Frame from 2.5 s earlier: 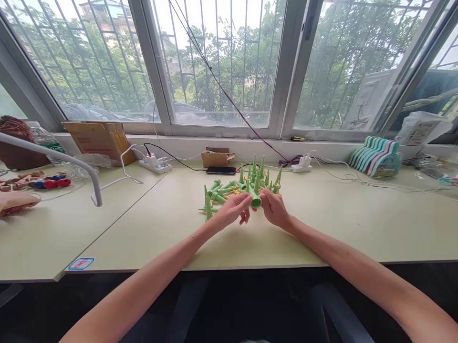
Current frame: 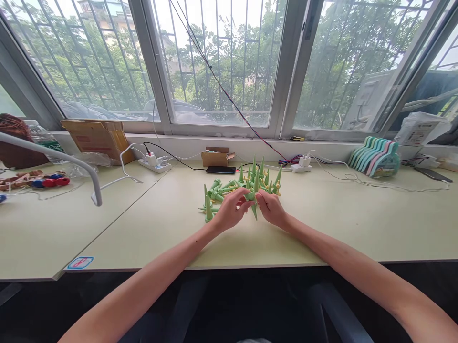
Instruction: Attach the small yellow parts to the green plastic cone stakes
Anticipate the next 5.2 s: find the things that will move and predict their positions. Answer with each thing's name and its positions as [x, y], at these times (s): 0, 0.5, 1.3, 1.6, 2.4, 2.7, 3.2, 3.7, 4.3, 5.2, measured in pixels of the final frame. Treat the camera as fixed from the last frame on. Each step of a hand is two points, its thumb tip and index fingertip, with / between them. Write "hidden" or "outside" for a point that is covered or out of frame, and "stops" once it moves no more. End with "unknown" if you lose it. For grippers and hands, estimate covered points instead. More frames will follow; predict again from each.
green plastic cone stake: [253, 205] [250, 210] [247, 210] [247, 211] [246, 223] stops
small yellow plastic part: hidden hidden hidden hidden hidden hidden hidden hidden [238, 201] [247, 197]
left hand: [254, 202]/[251, 199] [254, 195]/[250, 200] [253, 195]/[256, 196] [255, 195]/[255, 197] [251, 206]/[250, 206] [249, 202]/[249, 200] [241, 202]/[238, 193] [241, 204]/[241, 199] [237, 203]/[240, 204] [248, 199]/[249, 193]
right hand: [257, 195]/[263, 204] [254, 198]/[262, 207] [253, 199]/[255, 210] [253, 200]/[255, 211] [255, 195]/[264, 206] [255, 196]/[264, 206] [254, 196]/[264, 207] [252, 197]/[263, 207] [250, 199]/[260, 209] [251, 197]/[255, 206]

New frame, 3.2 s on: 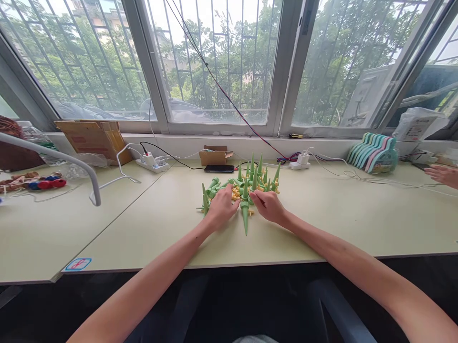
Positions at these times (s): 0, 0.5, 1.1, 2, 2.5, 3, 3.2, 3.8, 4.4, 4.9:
green plastic cone stake: [245, 216] [245, 216] [245, 216] [245, 216] [245, 216] [245, 216] [245, 216] [245, 218] [239, 208] [241, 207]
small yellow plastic part: hidden hidden [237, 199] [246, 196] [248, 194] stops
left hand: [239, 200]/[236, 191] [239, 202]/[240, 197] [235, 201]/[239, 202] [246, 197]/[247, 192] [249, 198]/[249, 193] [250, 198]/[249, 194] [249, 198]/[249, 194] [249, 205]/[247, 207] [239, 191]/[240, 195] [240, 190]/[241, 193]
right hand: [252, 195]/[262, 205] [251, 196]/[261, 205] [249, 198]/[259, 207] [249, 195]/[254, 205] [250, 196]/[251, 203] [250, 194]/[251, 199] stops

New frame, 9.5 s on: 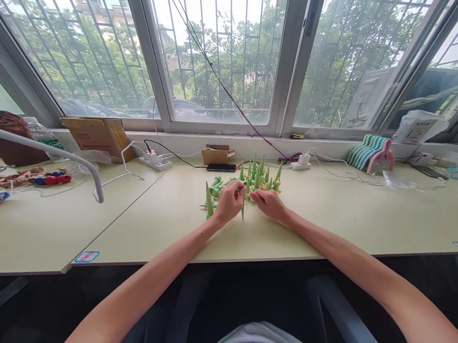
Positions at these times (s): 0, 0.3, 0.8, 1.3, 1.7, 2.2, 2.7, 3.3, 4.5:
left hand: [245, 188]/[245, 193] [244, 188]/[244, 192] [245, 189]/[245, 193] [245, 189]/[245, 194] [245, 189]/[245, 193] [246, 189]/[245, 194] [245, 191]/[246, 190] [248, 198]/[249, 189] [250, 200]/[251, 191]
right hand: [252, 194]/[259, 204] [250, 198]/[250, 197] [250, 197]/[251, 196] [251, 195]/[256, 204] [250, 198]/[250, 197] [251, 194]/[258, 204] [251, 195]/[253, 200] stops

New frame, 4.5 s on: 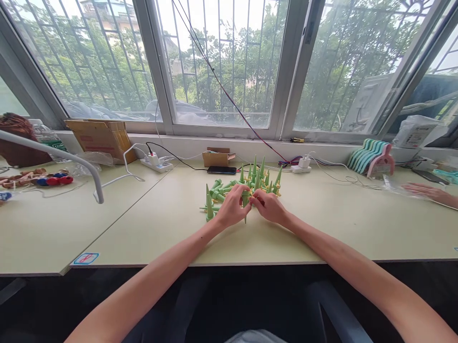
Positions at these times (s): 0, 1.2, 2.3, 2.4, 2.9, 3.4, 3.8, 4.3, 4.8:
green plastic cone stake: [245, 203] [247, 203] [247, 196] [250, 197] [252, 198] [266, 193] [286, 171] [274, 180] [272, 181]
left hand: [250, 203]/[251, 194] [251, 203]/[251, 195] [249, 188]/[241, 188] [250, 188]/[241, 188] [253, 190]/[247, 194] [251, 188]/[249, 194] [258, 203]/[250, 210] [260, 213]/[250, 220] [259, 214]/[250, 222]
right hand: [252, 198]/[256, 203] [252, 197]/[262, 206] [252, 200]/[253, 197] [252, 201]/[252, 197] [252, 201]/[253, 201] [264, 195]/[264, 194] [283, 174]/[284, 177] [275, 174]/[275, 178] [272, 175]/[273, 180]

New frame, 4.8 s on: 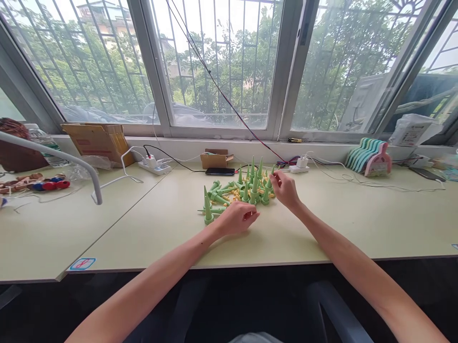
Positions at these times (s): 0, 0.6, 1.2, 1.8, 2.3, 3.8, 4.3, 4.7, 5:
green plastic cone stake: [218, 211] [218, 211] [218, 211] [218, 211] [222, 209] [235, 211] [238, 204] [239, 211] [240, 210]
left hand: [258, 215]/[249, 223] [257, 215]/[250, 224] [258, 214]/[247, 223] [208, 203]/[204, 202] [228, 213]/[222, 219] [240, 213]/[234, 222] [237, 212]/[239, 207] [232, 195]/[235, 197] [235, 193]/[239, 198]
right hand: [270, 175]/[271, 181] [268, 178]/[270, 178] [269, 184]/[270, 183] [243, 209]/[240, 206] [240, 211]/[235, 207] [247, 210]/[234, 200] [241, 208]/[237, 199] [243, 209]/[240, 203] [242, 209]/[240, 203]

